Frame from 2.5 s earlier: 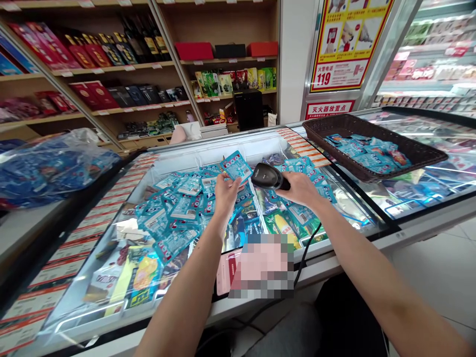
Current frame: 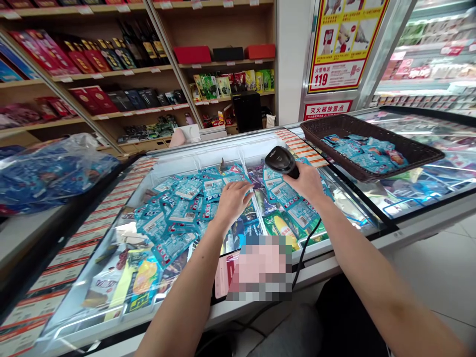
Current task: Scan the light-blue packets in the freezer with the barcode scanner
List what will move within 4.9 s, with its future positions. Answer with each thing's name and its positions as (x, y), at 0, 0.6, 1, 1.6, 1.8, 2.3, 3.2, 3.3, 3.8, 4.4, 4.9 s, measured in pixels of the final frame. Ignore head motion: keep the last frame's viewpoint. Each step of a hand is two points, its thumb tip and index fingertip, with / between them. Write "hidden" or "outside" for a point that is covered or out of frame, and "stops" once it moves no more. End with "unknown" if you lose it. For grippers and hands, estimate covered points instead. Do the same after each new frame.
black barcode scanner: (281, 162) (281, 160) (279, 163) (264, 180) (262, 182) (261, 186) (273, 167) (275, 166) (275, 166) (279, 165) (281, 164)
light-blue packet: hidden (268, 190) (263, 181) (234, 180) (234, 179) (231, 182) (217, 182) stops
left hand: (252, 194)/(255, 188) (280, 197)/(268, 194) (254, 181)/(247, 181) (234, 181)/(231, 182) (235, 181)/(230, 182) (230, 181)/(229, 182) (209, 178)/(207, 175) (207, 178)/(200, 174) (245, 196)/(250, 187) (242, 193)/(247, 189) (261, 193)/(255, 191)
right hand: (284, 174)/(290, 171) (285, 174)/(290, 171) (284, 176)/(288, 172) (274, 193)/(275, 184) (272, 195)/(273, 186) (271, 198)/(272, 189) (280, 182)/(283, 175) (281, 180)/(284, 172) (281, 179)/(285, 174) (283, 177)/(290, 173) (286, 176)/(291, 172)

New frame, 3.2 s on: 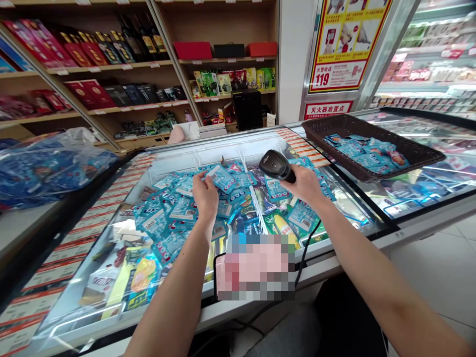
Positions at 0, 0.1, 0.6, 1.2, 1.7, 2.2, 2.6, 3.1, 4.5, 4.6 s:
black barcode scanner: (276, 166) (278, 164) (278, 165) (282, 164) (284, 163) (282, 165) (276, 171) (270, 177) stops
light-blue packet: hidden hidden hidden hidden hidden (257, 185) (252, 174) (249, 172) (231, 181) (233, 182)
left hand: (211, 175)/(209, 172) (209, 175)/(202, 171) (247, 194)/(252, 185) (244, 191)/(249, 187) (264, 191)/(258, 189) (273, 189)/(260, 186) (254, 181)/(247, 178) (253, 181)/(246, 180) (231, 184)/(218, 166) (240, 188)/(240, 172)
right hand: (283, 180)/(286, 173) (284, 178)/(287, 171) (284, 178)/(288, 172) (286, 176)/(292, 172) (289, 174)/(294, 171) (287, 176)/(291, 173) (283, 182)/(287, 179) (279, 189)/(280, 183) stops

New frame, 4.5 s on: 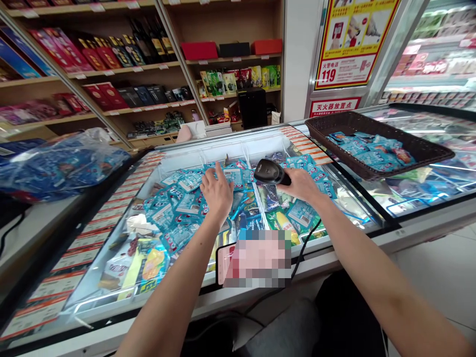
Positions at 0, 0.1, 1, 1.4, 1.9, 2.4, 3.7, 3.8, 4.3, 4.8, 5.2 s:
black barcode scanner: (271, 173) (270, 172) (285, 164) (331, 147) (338, 144) (304, 157) (272, 179) stops
light-blue packet: hidden hidden hidden (278, 168) (278, 168) (273, 169) (248, 175) stops
left hand: (232, 181)/(220, 163) (241, 184)/(241, 169) (243, 183)/(242, 177) (272, 190)/(273, 174) (307, 200)/(316, 188) (279, 188)/(284, 176) (244, 176)/(242, 174) stops
right hand: (278, 185)/(281, 180) (278, 185)/(281, 179) (292, 178)/(296, 173) (328, 154)/(324, 160) (335, 151)/(330, 157) (305, 168)/(307, 170) (282, 190)/(282, 182) stops

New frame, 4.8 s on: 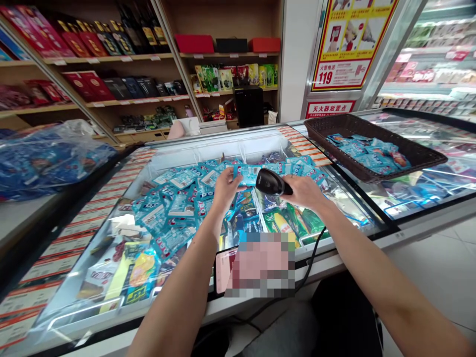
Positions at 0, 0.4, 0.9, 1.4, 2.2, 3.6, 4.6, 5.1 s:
black barcode scanner: (272, 183) (272, 182) (272, 182) (272, 182) (279, 174) (292, 162) (281, 172) (278, 177)
light-blue packet: (247, 175) (247, 175) (247, 174) (246, 175) (237, 181) hidden hidden hidden
light-blue packet: hidden hidden hidden hidden hidden (270, 169) (253, 166) (252, 167)
left hand: (245, 176)/(242, 174) (245, 176)/(242, 175) (244, 176)/(242, 174) (243, 175)/(240, 174) (230, 173)/(219, 158) (269, 167)/(272, 161) (255, 170)/(245, 166) (253, 171)/(246, 168)
right hand: (282, 194)/(282, 184) (282, 194)/(281, 182) (283, 194)/(281, 181) (283, 194)/(283, 183) (287, 186)/(290, 180) (297, 175)/(302, 172) (290, 186)/(292, 180) (288, 189)/(290, 183)

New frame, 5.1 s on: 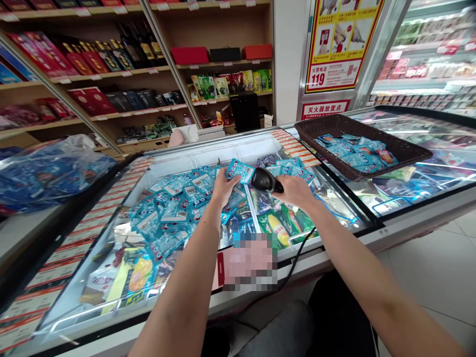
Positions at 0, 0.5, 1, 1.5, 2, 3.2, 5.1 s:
black barcode scanner: (265, 180) (265, 180) (265, 180) (268, 176) (279, 166) (277, 167) (272, 170)
left hand: (241, 176)/(235, 173) (242, 177)/(235, 173) (244, 177)/(236, 174) (244, 177)/(236, 172) (234, 180)/(235, 168) (255, 176)/(248, 170) (254, 178)/(248, 171)
right hand: (275, 192)/(277, 186) (274, 192)/(276, 185) (275, 191)/(277, 185) (276, 188)/(279, 181) (284, 178)/(290, 174) (282, 179)/(286, 175) (279, 182)/(282, 176)

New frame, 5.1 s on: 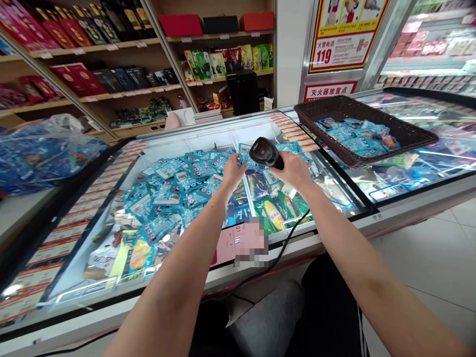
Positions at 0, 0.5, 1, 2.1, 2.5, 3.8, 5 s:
black barcode scanner: (266, 154) (268, 150) (269, 150) (267, 153) (265, 155) (280, 143) (313, 136)
light-blue packet: (248, 158) (224, 162) (225, 160) hidden hidden hidden hidden
light-blue packet: hidden hidden (261, 167) (237, 150) (238, 149) (244, 155) (229, 168)
left hand: (248, 163)/(241, 155) (228, 170)/(224, 160) (272, 173)/(265, 167) (243, 159)/(235, 160) (244, 158)/(235, 160) (246, 161)/(242, 157) (290, 164)/(280, 146)
right hand: (272, 166)/(276, 160) (274, 164)/(278, 159) (274, 163)/(280, 158) (273, 166)/(278, 160) (271, 168)/(276, 162) (283, 157)/(290, 154) (310, 145)/(316, 147)

